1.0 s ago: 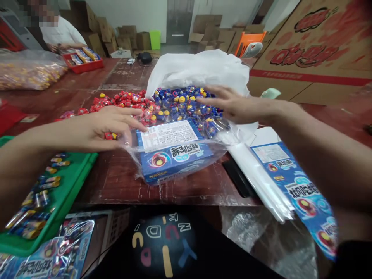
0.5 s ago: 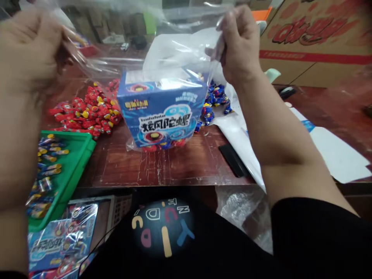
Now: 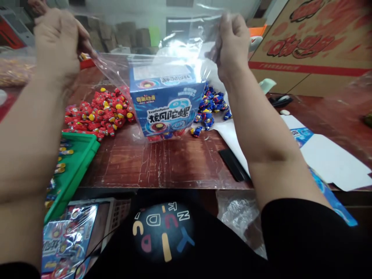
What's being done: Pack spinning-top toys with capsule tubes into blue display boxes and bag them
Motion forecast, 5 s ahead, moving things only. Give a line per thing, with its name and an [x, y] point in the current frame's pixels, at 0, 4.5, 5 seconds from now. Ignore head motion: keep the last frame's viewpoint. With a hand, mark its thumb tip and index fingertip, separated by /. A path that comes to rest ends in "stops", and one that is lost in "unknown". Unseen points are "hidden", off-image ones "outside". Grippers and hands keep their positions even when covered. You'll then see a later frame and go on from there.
blue display box of spinning tops in a clear bag: [166, 102] outside outside

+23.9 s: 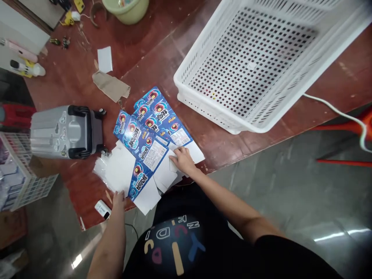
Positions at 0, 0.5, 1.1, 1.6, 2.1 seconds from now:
bundle of flat blue and white box blanks: [141, 161] [143, 157] [140, 160] [132, 166] [141, 170]
right hand: [170, 156]/[172, 154] [169, 166]/[167, 160] [178, 155]/[181, 150] [178, 157]/[179, 154] [176, 161]/[175, 158]

